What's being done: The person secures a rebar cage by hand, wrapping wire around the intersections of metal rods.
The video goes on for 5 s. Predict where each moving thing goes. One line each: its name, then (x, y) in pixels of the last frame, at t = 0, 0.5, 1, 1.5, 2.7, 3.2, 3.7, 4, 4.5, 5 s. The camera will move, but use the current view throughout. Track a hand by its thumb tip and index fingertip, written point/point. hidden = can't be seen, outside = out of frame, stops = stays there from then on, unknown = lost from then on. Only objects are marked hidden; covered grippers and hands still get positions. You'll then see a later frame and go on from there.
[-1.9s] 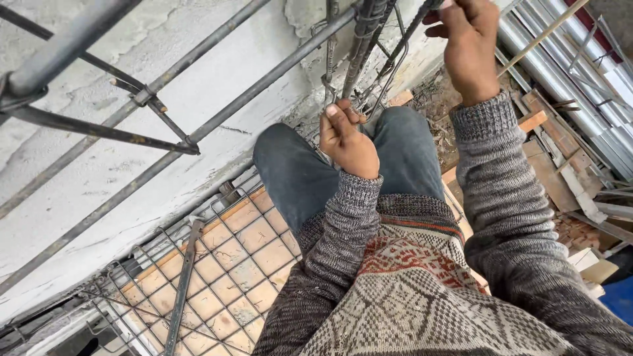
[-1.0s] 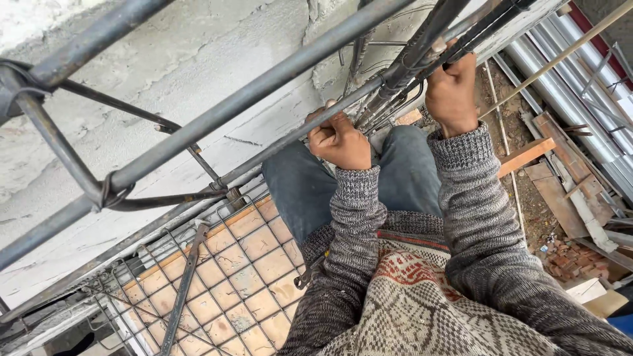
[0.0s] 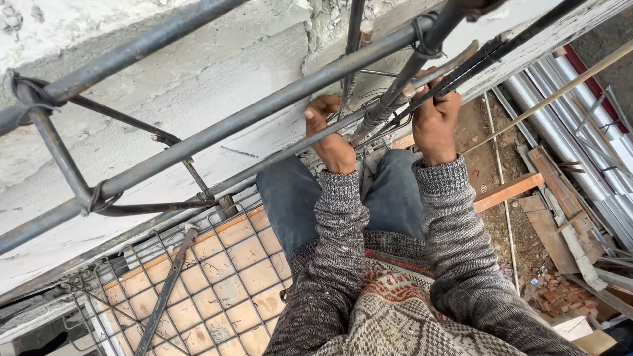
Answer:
rectangular steel rebar stirrup: (374, 109) (377, 103) (380, 107) (382, 102) (391, 102) (382, 102) (363, 113) (378, 106) (402, 86) (384, 109)
left hand: (307, 113)/(337, 105) (298, 97)/(334, 113) (299, 106)/(324, 94) (304, 108)/(320, 106) (317, 97)/(335, 99) (305, 107)/(321, 105) (295, 132)/(308, 129) (305, 105)/(321, 104) (314, 89)/(336, 89) (311, 123)/(323, 115)
right hand: (419, 85)/(413, 91) (422, 69)/(416, 73) (419, 50)/(381, 63) (448, 58)/(397, 53) (494, 79)/(433, 48) (469, 59)/(410, 48) (412, 66)/(399, 63) (440, 53)/(407, 51) (504, 27)/(419, 24) (473, 58)/(405, 43)

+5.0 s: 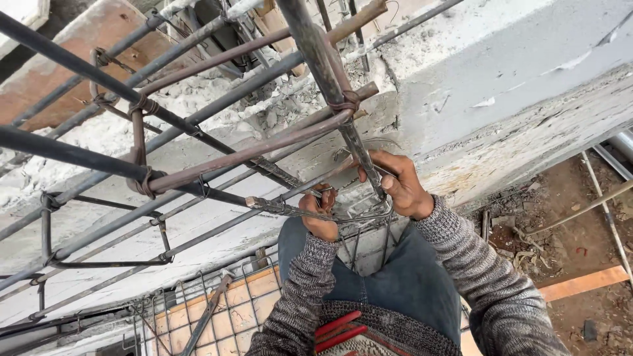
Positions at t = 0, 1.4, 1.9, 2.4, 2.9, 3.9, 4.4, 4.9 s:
rectangular steel rebar stirrup: (356, 192) (354, 178) (353, 179) (355, 183) (350, 179) (348, 174) (343, 174) (339, 176)
left hand: (311, 192)/(323, 185) (302, 193)/(326, 180) (309, 179)/(324, 177) (304, 182)/(325, 185) (298, 185)/(320, 185) (297, 178)/(321, 172) (313, 181)/(314, 181) (303, 182)/(314, 168)
right hand: (388, 177)/(356, 150) (380, 138)/(342, 153) (350, 132)/(325, 141) (367, 119)/(344, 143) (384, 190)/(390, 142) (385, 170)/(384, 134) (379, 179)/(379, 136) (338, 179)/(349, 141)

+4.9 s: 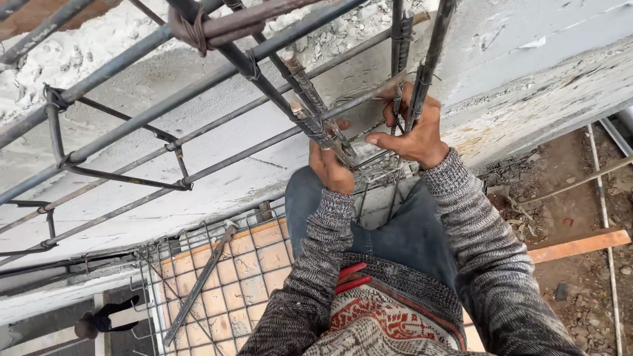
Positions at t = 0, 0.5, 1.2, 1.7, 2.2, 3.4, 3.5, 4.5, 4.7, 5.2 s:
rectangular steel rebar stirrup: (366, 133) (370, 135) (373, 135) (367, 133) (365, 131) (361, 129) (359, 134) (355, 129) (356, 135) (359, 120)
left hand: (326, 140)/(337, 126) (324, 131)/(330, 125) (327, 150)/(334, 138) (336, 149)/(349, 139) (321, 153)/(321, 154) (324, 137)/(336, 148) (324, 137)/(337, 150) (343, 161)/(318, 135) (363, 154)/(321, 130) (351, 142)/(345, 131)
right hand: (366, 135)/(381, 93) (371, 136)/(405, 98) (392, 157)/(391, 147) (390, 154)/(379, 157) (389, 142)/(376, 142) (370, 116)/(399, 83) (361, 108)/(384, 82) (377, 116)/(370, 90) (384, 127)/(374, 94) (382, 113)/(368, 86)

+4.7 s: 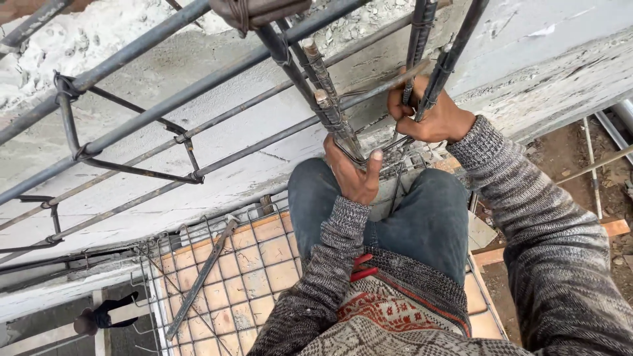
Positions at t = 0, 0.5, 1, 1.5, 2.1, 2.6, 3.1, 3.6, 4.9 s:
rectangular steel rebar stirrup: (371, 131) (372, 116) (377, 123) (377, 114) (371, 129) (372, 136) (357, 139) (373, 141) (374, 135)
left hand: (379, 150)/(336, 125) (362, 138)/(358, 126) (367, 141)/(344, 121) (360, 137)/(338, 115) (337, 158)/(340, 153) (330, 141)/(339, 151) (326, 163)/(338, 169) (336, 131)/(336, 117) (335, 129)/(335, 132)
right hand: (398, 124)/(390, 90) (397, 110)/(385, 82) (383, 97)/(404, 85) (388, 95)/(420, 75) (407, 153)/(391, 150) (406, 141)/(385, 152) (392, 142)/(384, 138) (392, 159)/(409, 141) (401, 171)/(386, 159)

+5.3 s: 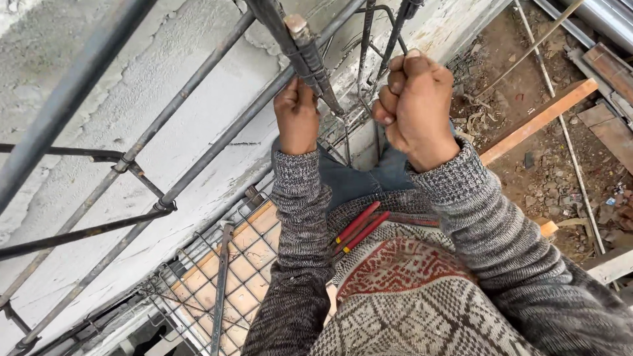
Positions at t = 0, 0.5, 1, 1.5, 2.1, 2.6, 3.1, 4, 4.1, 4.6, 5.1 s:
rectangular steel rebar stirrup: (358, 59) (343, 66) (358, 58) (352, 53) (347, 57) (363, 62) (345, 72) (354, 67) (354, 65) (364, 44) (355, 25)
left hand: (307, 82)/(318, 76) (297, 103)/(309, 101) (302, 77)/(306, 97) (302, 86)/(309, 93) (302, 88)/(317, 113) (314, 68)/(312, 76) (287, 91)/(292, 101) (304, 86)/(311, 94) (302, 81)/(314, 109) (304, 72)/(321, 87) (281, 86)/(282, 51)
right hand: (415, 53)/(397, 71) (382, 39)/(384, 59) (421, 62)/(392, 66) (415, 34)/(406, 54) (424, 72)/(431, 58) (331, 109)/(335, 132) (340, 121)/(352, 142) (402, 74)/(389, 89) (411, 76)/(397, 86) (428, 24)/outside outside

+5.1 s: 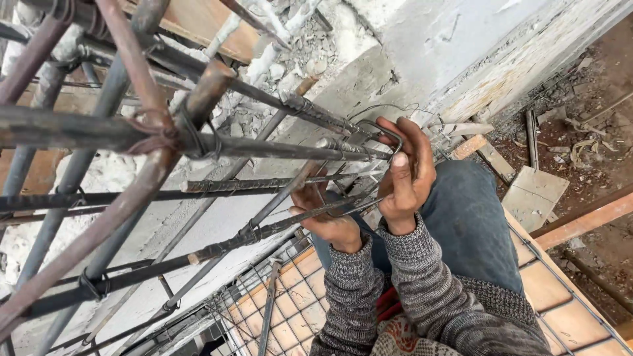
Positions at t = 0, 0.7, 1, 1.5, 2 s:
left hand: (293, 213)/(301, 173) (289, 230)/(305, 175) (282, 209)/(311, 167) (323, 238)/(303, 218) (381, 169)/(363, 134)
right hand: (401, 152)/(405, 117) (392, 114)/(381, 121) (386, 122)/(375, 117) (446, 130)/(377, 112) (453, 148)/(402, 124)

